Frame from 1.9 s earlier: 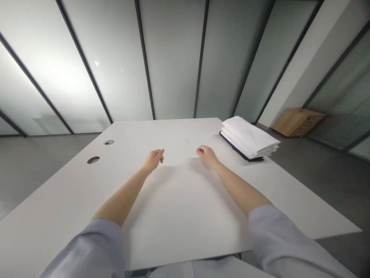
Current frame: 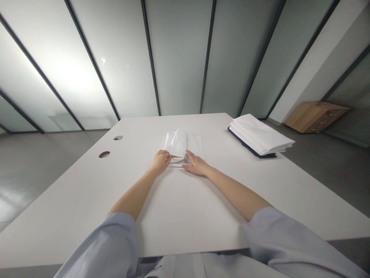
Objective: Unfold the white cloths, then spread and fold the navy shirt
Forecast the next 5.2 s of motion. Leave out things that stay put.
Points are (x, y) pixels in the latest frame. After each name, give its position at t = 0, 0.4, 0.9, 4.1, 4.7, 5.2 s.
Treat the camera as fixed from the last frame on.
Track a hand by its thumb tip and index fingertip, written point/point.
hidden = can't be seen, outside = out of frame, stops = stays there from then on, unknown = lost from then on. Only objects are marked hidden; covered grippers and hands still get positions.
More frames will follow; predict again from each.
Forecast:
white cloth: (182, 147) (174, 144) (178, 151) (172, 175) (125, 157) (117, 162)
left hand: (171, 155)/(171, 159) (134, 151)/(130, 147) (170, 160)/(165, 153) (179, 153)/(174, 146) (129, 158)/(130, 153) unknown
right hand: (182, 167)/(183, 152) (190, 158)/(197, 153) (208, 150)/(211, 149) (173, 160)/(168, 155) (214, 147)/(212, 148) (213, 143)/(211, 144)

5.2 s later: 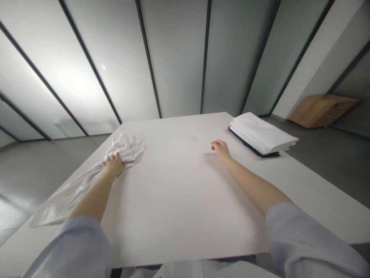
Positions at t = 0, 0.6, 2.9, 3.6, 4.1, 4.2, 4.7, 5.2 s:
white cloth: (115, 167) (100, 175) stops
white cloth: (262, 131) (259, 130) (188, 151) (189, 154) (190, 152) (191, 153) (179, 155) (186, 158)
right hand: (213, 144)/(211, 146) (276, 134)/(282, 136) (196, 166)/(192, 153) (195, 159)/(194, 157) (216, 147)/(215, 152) (215, 147)/(215, 152) (201, 158)/(201, 157) (217, 152)/(219, 152)

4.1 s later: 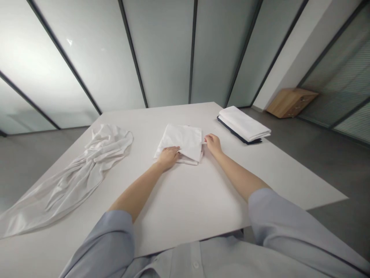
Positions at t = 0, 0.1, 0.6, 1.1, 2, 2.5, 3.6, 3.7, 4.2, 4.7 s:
white cloth: (182, 143) (183, 143) (170, 147) (177, 149) (176, 151) (178, 148) (176, 151) (156, 130) (100, 153) (97, 151)
left hand: (178, 152)/(181, 150) (172, 143)/(175, 145) (147, 142)/(136, 135) (167, 152)/(160, 141) (162, 149)/(163, 149) unknown
right hand: (206, 137)/(205, 141) (206, 136)/(205, 142) (192, 148)/(192, 148) (207, 142)/(209, 141) (192, 148)/(190, 145) (207, 139)/(209, 141) (211, 135)/(208, 139) (207, 136)/(206, 140) (207, 138)/(206, 141) (241, 124)/(239, 121)

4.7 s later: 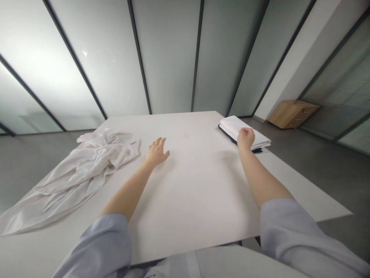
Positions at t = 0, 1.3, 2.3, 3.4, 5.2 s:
white cloth: (242, 130) (181, 146) (172, 147) (181, 154) (186, 164)
left hand: (167, 151)/(165, 139) (176, 162)/(175, 157) (150, 143)/(153, 143) (167, 156)/(164, 143) (181, 167)/(182, 159)
right hand: (242, 133)/(240, 130) (193, 151)/(194, 149) (190, 157)/(188, 152) (201, 146)/(200, 144) (198, 140)/(193, 153)

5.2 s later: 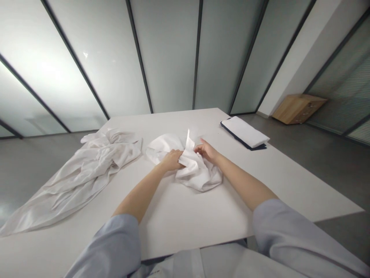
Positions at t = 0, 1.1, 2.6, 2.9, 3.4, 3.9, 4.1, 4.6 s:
white cloth: (188, 162) (97, 157) (93, 157) stops
white cloth: (245, 131) (245, 131) (180, 147) (176, 145) (180, 147) (176, 144) (183, 151) (182, 152)
left hand: (184, 165)/(184, 157) (127, 149)/(109, 139) (182, 164)/(178, 149) (168, 159)/(172, 155) (164, 145)/(169, 146) unknown
right hand: (200, 138)/(195, 151) (213, 141)/(212, 144) (188, 149)/(186, 150) (208, 141)/(207, 144) (198, 144)/(198, 150) (194, 154)/(196, 152) (200, 149)/(202, 149) (195, 150)/(192, 149)

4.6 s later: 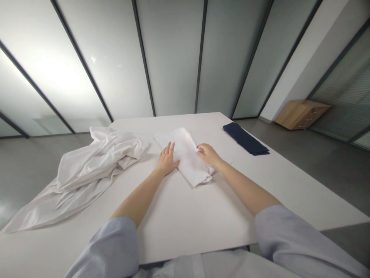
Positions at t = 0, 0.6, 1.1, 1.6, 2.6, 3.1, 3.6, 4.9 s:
white cloth: (185, 155) (187, 156) (191, 155) (188, 164) (115, 148) stops
navy shirt: (246, 139) (246, 139) (246, 139) (246, 139) (246, 139) (244, 138) (224, 140) (176, 150)
left hand: (177, 160)/(174, 143) (165, 154)/(170, 153) (174, 159)/(172, 151) (178, 165)/(181, 161) (116, 146)/(103, 136) (182, 159)/(181, 154) (183, 160)/(182, 155) (157, 149)/(150, 144)
right hand: (198, 154)/(195, 153) (198, 152)/(195, 152) (203, 148)/(204, 149) (203, 146)/(200, 153) (216, 145)/(214, 148) (239, 146)/(244, 144) (210, 152)/(215, 149) (190, 166)/(184, 156)

